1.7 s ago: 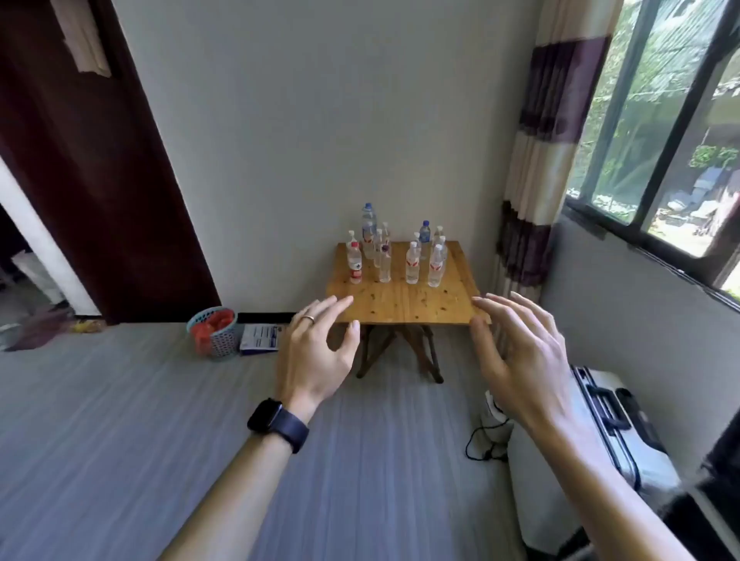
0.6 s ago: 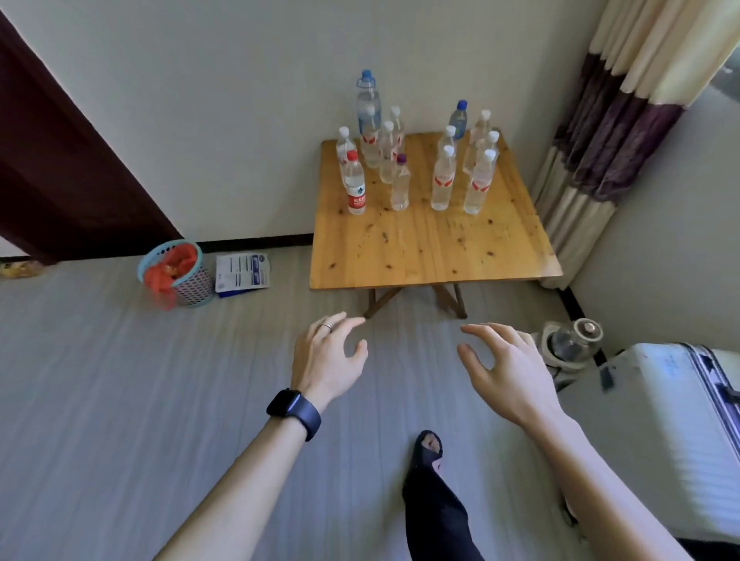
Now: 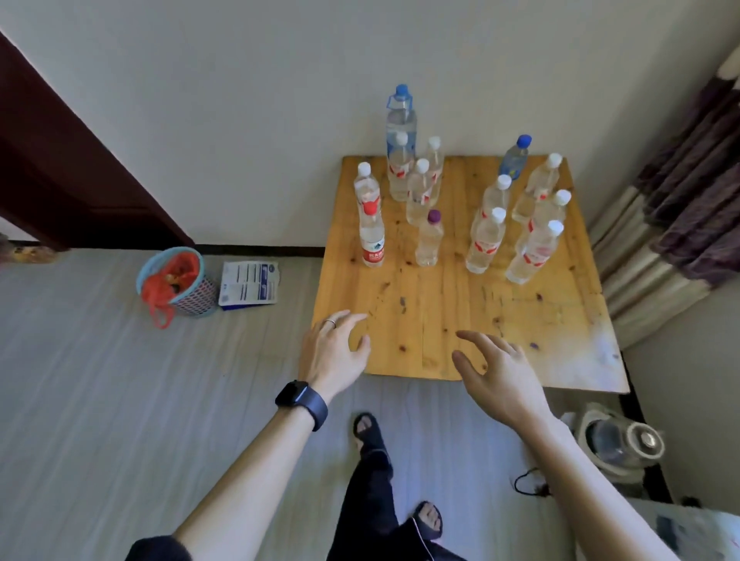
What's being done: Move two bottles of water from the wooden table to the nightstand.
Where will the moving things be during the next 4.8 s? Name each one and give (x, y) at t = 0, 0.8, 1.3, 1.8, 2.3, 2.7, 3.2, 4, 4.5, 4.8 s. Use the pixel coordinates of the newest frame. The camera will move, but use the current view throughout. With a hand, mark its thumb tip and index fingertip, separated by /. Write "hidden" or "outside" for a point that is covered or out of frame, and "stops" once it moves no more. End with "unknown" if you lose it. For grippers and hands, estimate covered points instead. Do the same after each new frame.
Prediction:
red-capped water bottle: (371, 236) (373, 227) (372, 253) (373, 270) (375, 272) (435, 306) outside hidden hidden hidden
purple-capped clear bottle: (429, 239) (431, 233) (430, 259) (425, 283) (430, 287) (506, 373) outside hidden hidden hidden
left hand: (365, 336)/(365, 317) (381, 217)/(367, 194) (380, 237)/(379, 229) (389, 255)/(384, 236) (390, 260)/(381, 252) (451, 305)/(449, 294) outside unknown
right hand: (458, 354)/(458, 333) (418, 221)/(439, 198) (421, 240)/(429, 233) (401, 264)/(427, 247) (410, 270)/(430, 264) (492, 341)/(517, 347) outside unknown

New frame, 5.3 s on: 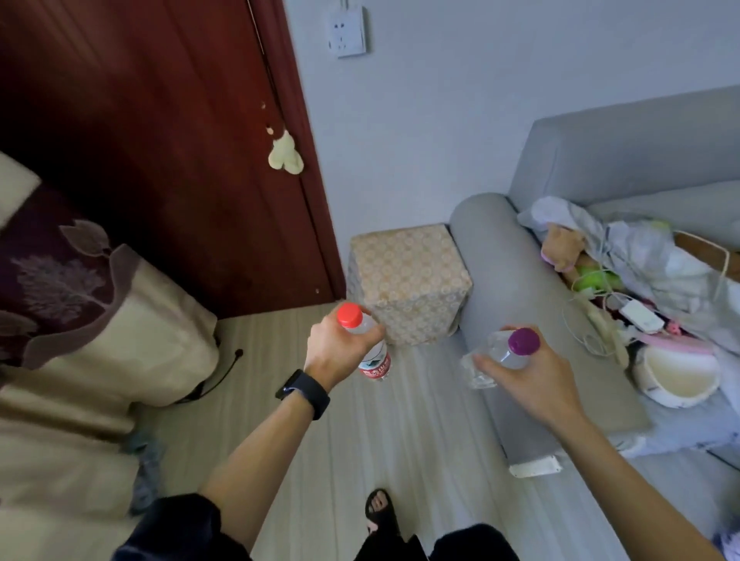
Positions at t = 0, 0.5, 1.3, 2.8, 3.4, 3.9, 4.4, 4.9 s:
red-capped water bottle: (364, 341) (404, 266) (417, 241) (425, 211) stops
purple-capped clear bottle: (499, 356) (495, 260) (455, 225) (443, 200) stops
left hand: (381, 324)/(369, 319) (423, 241)/(410, 244) (429, 220)/(419, 228) (436, 202)/(421, 200) (432, 205)/(418, 201) (430, 207)/(417, 202) (426, 169)/(422, 169) (411, 98)/(406, 98)
right hand: (474, 358)/(499, 338) (479, 264)/(496, 255) (444, 227)/(452, 228) (434, 203)/(441, 205) (435, 199)/(443, 201) (433, 195)/(439, 198) (450, 168)/(449, 175) (452, 66)/(448, 71)

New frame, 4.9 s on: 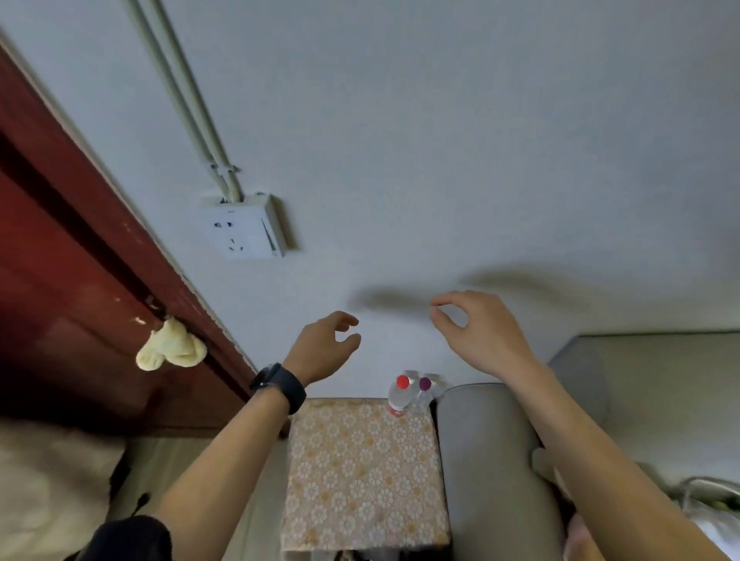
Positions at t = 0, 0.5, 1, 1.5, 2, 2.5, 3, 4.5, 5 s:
left hand: (359, 333)/(356, 320) (164, 477)/(156, 456) unknown
right hand: (434, 310)/(430, 303) (246, 393)/(234, 385) unknown

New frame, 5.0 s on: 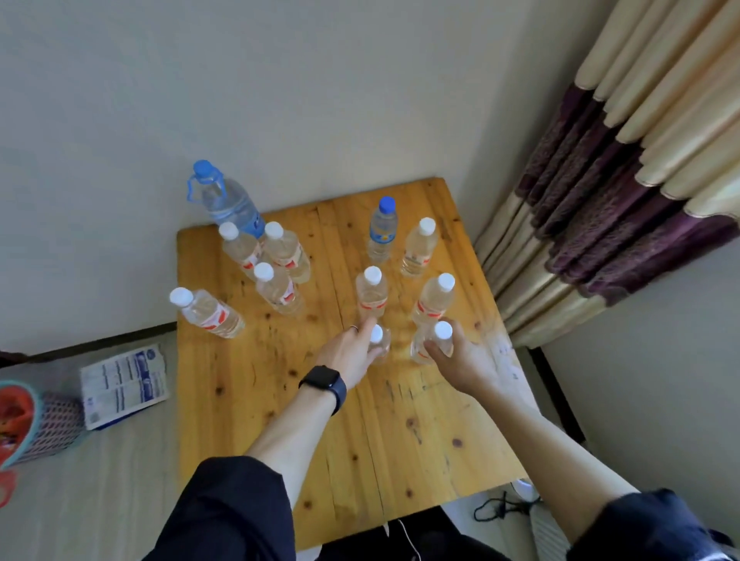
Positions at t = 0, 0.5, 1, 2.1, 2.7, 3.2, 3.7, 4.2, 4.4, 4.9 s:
white-capped water bottle with red label: (377, 341) (342, 367) (338, 379) (377, 301) outside hidden hidden hidden hidden hidden
white-capped water bottle with red label: (432, 340) (415, 360) (407, 375) (496, 338) outside hidden hidden hidden hidden hidden
left hand: (379, 343)/(373, 321) (344, 368)/(333, 352) (364, 384)/(332, 346) (402, 308)/(373, 295) unknown
right hand: (427, 341)/(445, 322) (410, 359)/(423, 345) (382, 384)/(422, 333) (473, 347)/(510, 323) unknown

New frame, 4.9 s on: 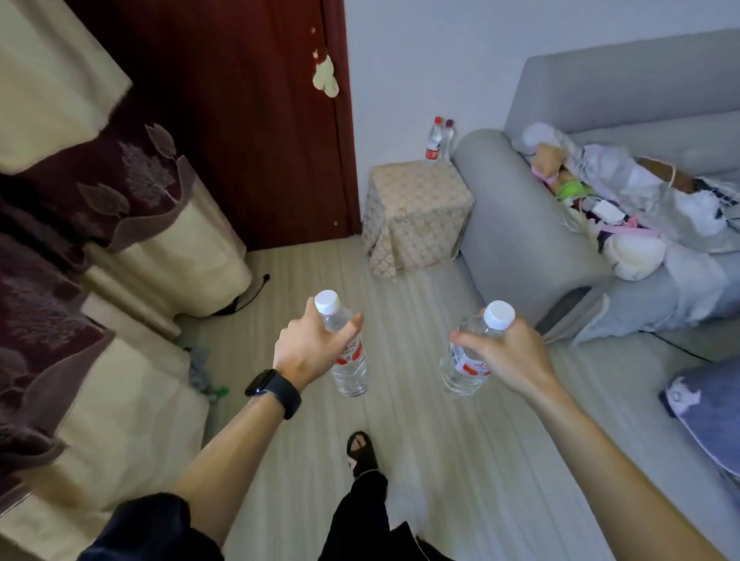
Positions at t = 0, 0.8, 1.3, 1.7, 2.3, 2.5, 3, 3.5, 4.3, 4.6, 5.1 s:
white-capped water bottle with red label: (342, 344) (414, 184) (433, 137) (432, 119) (442, 139) (443, 146) (436, 151) (440, 138) stops
white-capped water bottle with red label: (475, 349) (474, 197) (482, 132) (478, 118) (469, 124) (466, 130) (459, 146) (458, 134) stops
left hand: (363, 311)/(332, 309) (428, 172)/(408, 175) (443, 128)/(427, 133) (443, 114)/(428, 120) (452, 133)/(441, 138) (450, 141)/(441, 142) (446, 145)/(429, 150) (448, 134)/(438, 139) (446, 139)/(434, 138) stops
right hand: (453, 331)/(469, 333) (460, 190)/(476, 191) (470, 130)/(482, 130) (467, 118)/(476, 115) (460, 121)/(466, 124) (457, 128)/(462, 131) (454, 141)/(459, 149) (453, 129)/(458, 138) (449, 128)/(452, 131) stops

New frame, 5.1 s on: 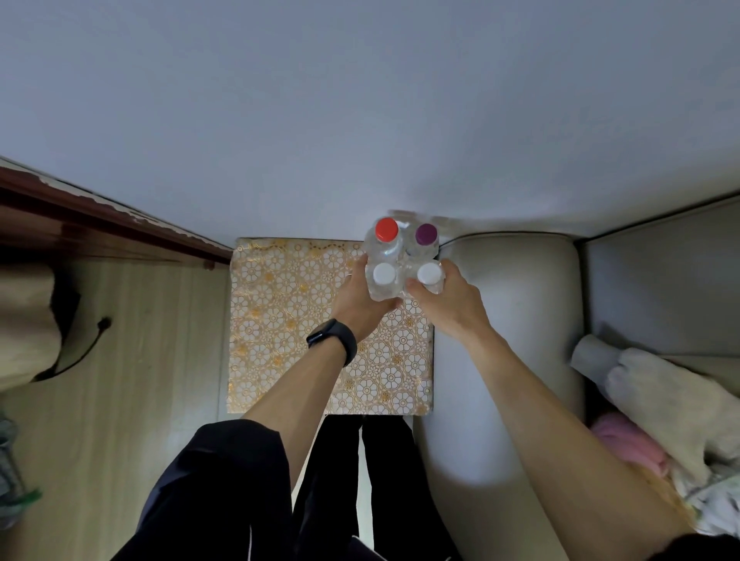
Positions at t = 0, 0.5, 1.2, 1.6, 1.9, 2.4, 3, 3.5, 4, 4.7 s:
white-capped water bottle with red label: (384, 279) (383, 279) (376, 328) (376, 328) (376, 328) hidden hidden hidden hidden hidden
white-capped water bottle with red label: (427, 276) (428, 280) (434, 356) (434, 356) (434, 356) hidden hidden hidden hidden hidden
left hand: (402, 300)/(372, 255) (394, 291)/(371, 246) (235, 138)/(243, 42) unknown
right hand: (411, 277)/(426, 265) (407, 286)/(436, 256) (436, 165)/(423, 87) unknown

